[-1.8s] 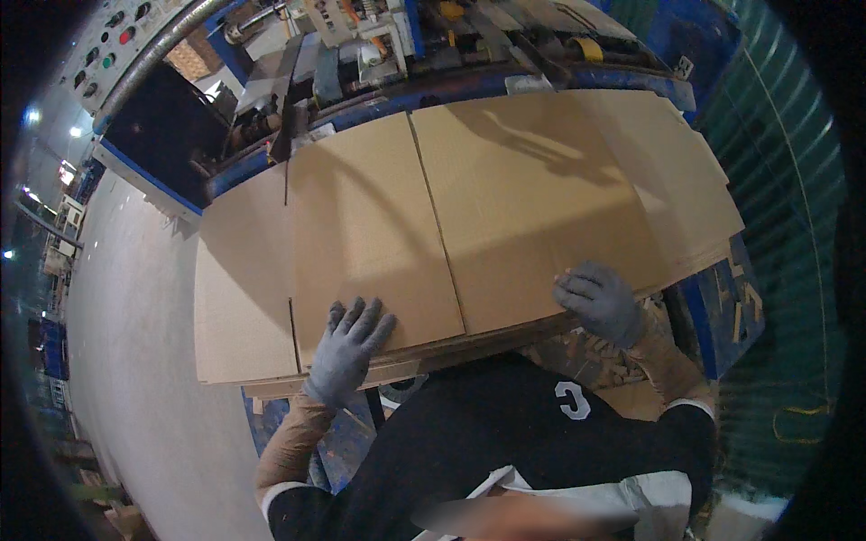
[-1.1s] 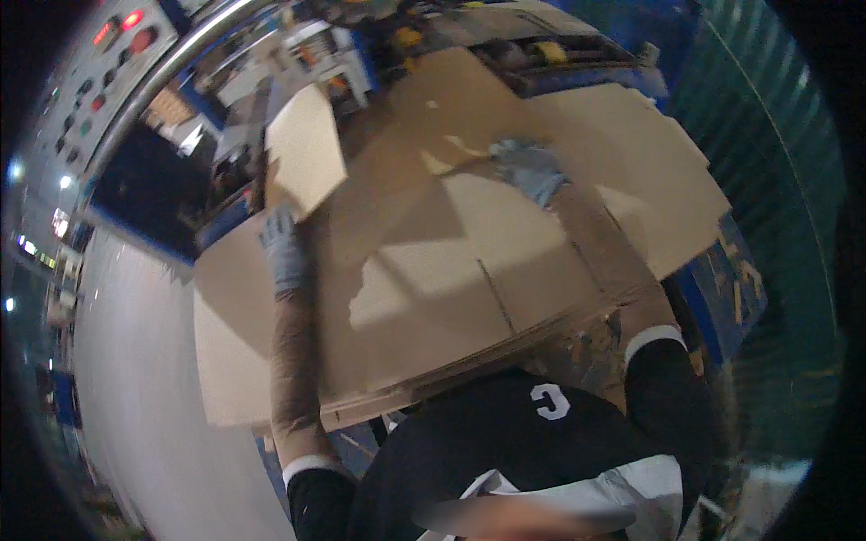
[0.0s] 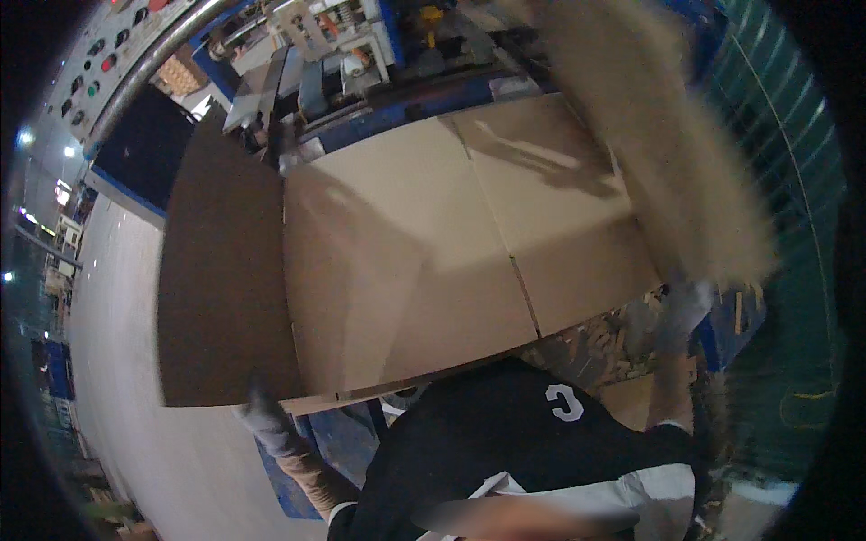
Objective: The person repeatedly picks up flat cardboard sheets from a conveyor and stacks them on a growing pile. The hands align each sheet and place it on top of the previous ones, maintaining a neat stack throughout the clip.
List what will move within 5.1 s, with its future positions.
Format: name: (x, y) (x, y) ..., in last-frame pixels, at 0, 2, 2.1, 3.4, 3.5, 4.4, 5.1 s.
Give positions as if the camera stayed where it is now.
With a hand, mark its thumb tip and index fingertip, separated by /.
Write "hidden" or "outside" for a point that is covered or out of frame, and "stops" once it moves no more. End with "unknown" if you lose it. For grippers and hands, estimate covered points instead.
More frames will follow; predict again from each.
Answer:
brown cardboard sheet: hidden (459, 230) (459, 222) (441, 217) (439, 217) (427, 172) (427, 43)
brown cardboard sheet: hidden hidden hidden hidden hidden (462, 283) (488, 209)
left hand: (269, 379)/(250, 362) (194, 393)/(193, 376) (231, 369)/(222, 356) (274, 253)/(271, 250) (276, 250)/(273, 247) (326, 273)/(320, 242) (226, 349)/(203, 357)
right hand: (671, 268)/(674, 244) (717, 200)/(716, 187) (726, 194)/(725, 179) (587, 150)/(591, 141) (582, 152)/(591, 145) (571, 231)/(565, 187) (714, 212)/(717, 216)

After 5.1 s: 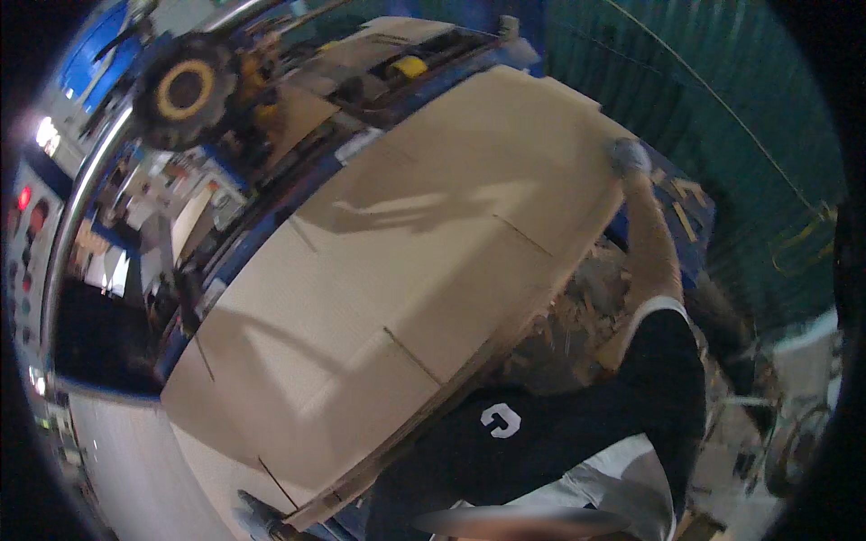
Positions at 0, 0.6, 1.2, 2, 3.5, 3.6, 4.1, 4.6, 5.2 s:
brown cardboard sheet: (386, 277) (324, 354) (338, 326) (277, 203) hidden hidden hidden hidden hidden
brown cardboard sheet: hidden hidden hidden (396, 285) (373, 317) (373, 317) (366, 306) (364, 311) (359, 314)
left hand: (240, 487)/(226, 502) (248, 514)/(235, 509) (344, 457)/(338, 425) (237, 374)/(210, 366) (380, 443)/(366, 414) (383, 450)/(374, 419) (268, 425)/(256, 411) (239, 395)/(237, 396) (270, 399)/(248, 383)
right hand: (613, 150)/(618, 151) (610, 178)/(612, 147) (479, 340)/(454, 322) (452, 158)/(451, 152) (498, 344)/(471, 339) (497, 343)/(470, 340) (459, 160)/(463, 151) (433, 161)/(442, 156) (436, 181)/(440, 165)

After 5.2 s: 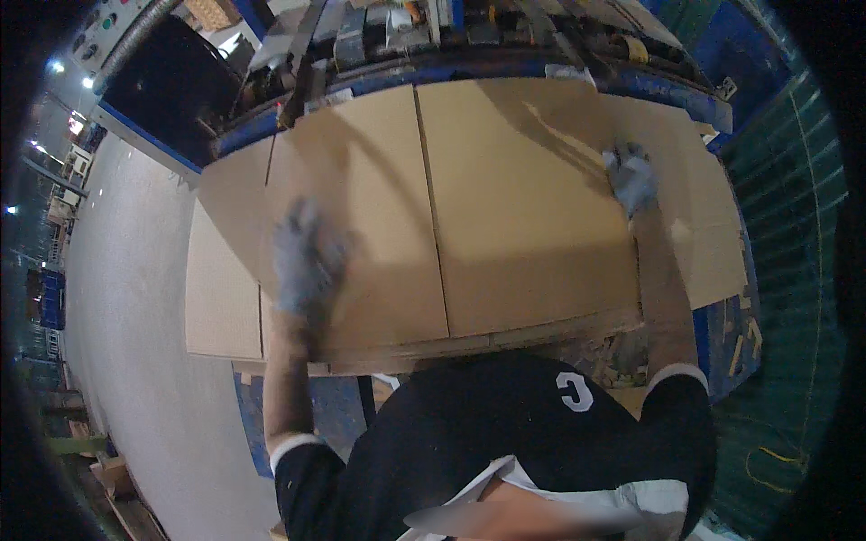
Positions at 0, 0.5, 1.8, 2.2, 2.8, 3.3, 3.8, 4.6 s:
brown cardboard sheet: hidden (467, 331) (422, 220) (455, 244) (490, 220) (456, 125) (483, 31) hidden
brown cardboard sheet: hidden hidden hidden hidden hidden (477, 255) (477, 255) (489, 236)
left hand: (331, 232)/(318, 203) (332, 301)/(334, 266) (197, 353)/(200, 346) (192, 316)/(192, 301) (364, 326)/(381, 292) (329, 219)/(340, 189) (211, 276)/(191, 283) (186, 325)/(195, 304)
right hand: (609, 154)/(618, 144) (596, 307)/(601, 260) (728, 268)/(732, 259) (759, 244)/(759, 224) (594, 324)/(580, 311) (580, 215)/(581, 172) (696, 238)/(717, 240) (786, 221)/(785, 201)

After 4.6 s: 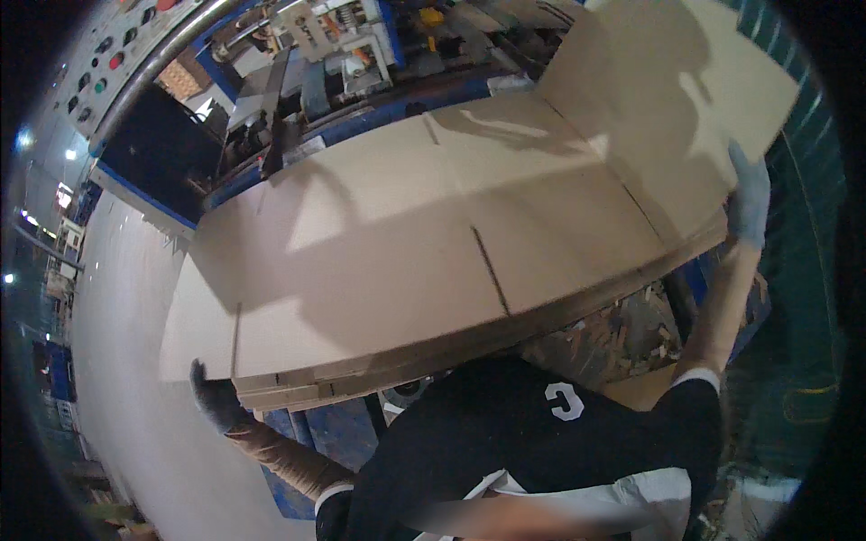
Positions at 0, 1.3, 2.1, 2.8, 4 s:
brown cardboard sheet: (453, 230) (441, 215) (416, 179) (431, 58) hidden
brown cardboard sheet: hidden hidden (454, 307) (454, 307) (442, 241)
left hand: (199, 368)/(206, 349) (281, 230)/(284, 237) (336, 305)/(320, 270) (214, 337)/(191, 340) (281, 370)/(279, 352)
right hand: (736, 145)/(732, 130) (590, 146)/(589, 142) (574, 252)/(570, 199) (704, 284)/(709, 266) (641, 271)/(646, 251)

